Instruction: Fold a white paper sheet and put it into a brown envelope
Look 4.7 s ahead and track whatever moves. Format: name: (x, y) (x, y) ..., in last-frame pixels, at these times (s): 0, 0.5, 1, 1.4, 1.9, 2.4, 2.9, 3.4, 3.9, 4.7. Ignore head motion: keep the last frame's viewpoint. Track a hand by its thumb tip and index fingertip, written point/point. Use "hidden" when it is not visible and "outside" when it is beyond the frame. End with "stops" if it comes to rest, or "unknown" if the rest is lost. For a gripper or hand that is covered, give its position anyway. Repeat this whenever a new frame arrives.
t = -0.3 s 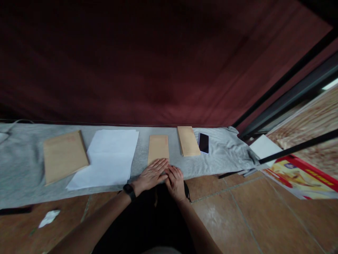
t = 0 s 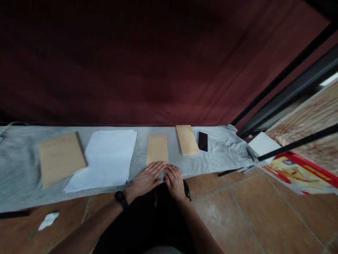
left hand: (162, 182)/(166, 167) (161, 183)/(165, 169) (161, 182)/(165, 169) (161, 182)/(166, 169) (160, 182)/(166, 169) (161, 182)/(166, 169) (160, 182)/(163, 173) (158, 182)/(161, 175) (156, 179)/(162, 171) (150, 181)/(153, 172)
right hand: (168, 177)/(164, 169) (165, 171)/(163, 162) (162, 155)/(162, 147) (161, 148)/(162, 140) (156, 144)/(158, 136) (151, 150)/(151, 142) (152, 162)/(149, 154) (154, 171)/(153, 161) (157, 177)/(159, 164) (163, 178)/(165, 166)

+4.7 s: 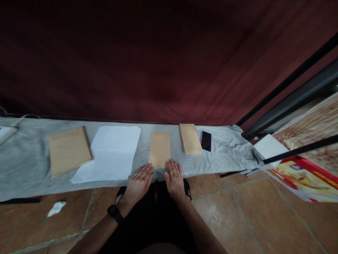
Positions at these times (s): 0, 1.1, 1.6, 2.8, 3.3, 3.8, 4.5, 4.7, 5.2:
left hand: (152, 177)/(155, 169) (165, 157)/(162, 147) (155, 165)/(152, 154) (154, 166)/(154, 154) (158, 174)/(161, 164) (158, 177)/(160, 166) (157, 177)/(160, 166) (157, 177)/(159, 166) (155, 179)/(153, 166)

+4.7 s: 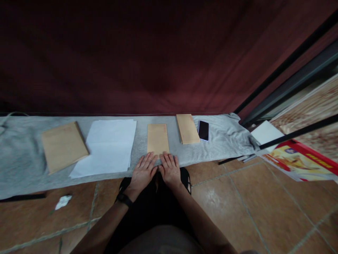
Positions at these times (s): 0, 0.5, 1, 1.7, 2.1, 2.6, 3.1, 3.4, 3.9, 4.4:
brown envelope: (158, 140) (158, 140) (158, 140) (158, 140) (158, 140) (158, 140) (163, 136) (166, 134) (189, 127) (188, 128)
right hand: (160, 167)/(161, 156) (165, 167)/(166, 156) (166, 167)/(166, 156) (166, 167)/(166, 157) (166, 167)/(166, 157) (168, 157)/(167, 152) unknown

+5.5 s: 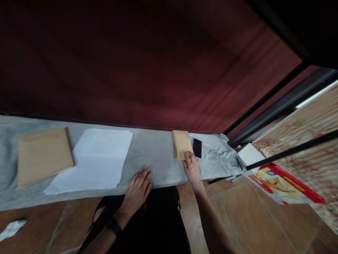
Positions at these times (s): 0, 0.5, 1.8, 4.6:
left hand: (151, 185)/(153, 174) (153, 178)/(155, 171) unknown
right hand: (185, 162)/(185, 153) (185, 162)/(184, 153) (194, 157)/(193, 154) (191, 159)/(191, 156)

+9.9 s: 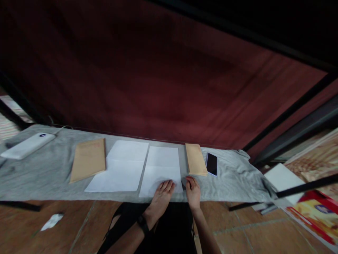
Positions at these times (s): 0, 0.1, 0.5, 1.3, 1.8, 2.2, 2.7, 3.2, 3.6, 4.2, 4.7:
left hand: (167, 193)/(175, 185) (167, 191)/(175, 185) (168, 189)/(176, 183) (170, 168)/(170, 160) (161, 183)/(163, 172) (157, 188)/(162, 175) (160, 189)/(156, 174) (160, 189)/(159, 174) (166, 164)/(163, 155) (163, 164)/(160, 155) (164, 160)/(161, 152)
right hand: (188, 182)/(185, 179) (188, 182)/(185, 179) (183, 179)/(180, 174) (170, 181)/(172, 171) (168, 175)/(170, 166) (159, 177)/(159, 169) (171, 181)/(173, 170) (174, 184)/(176, 173) (174, 184)/(176, 173) (168, 157)/(169, 152) (173, 152)/(176, 147)

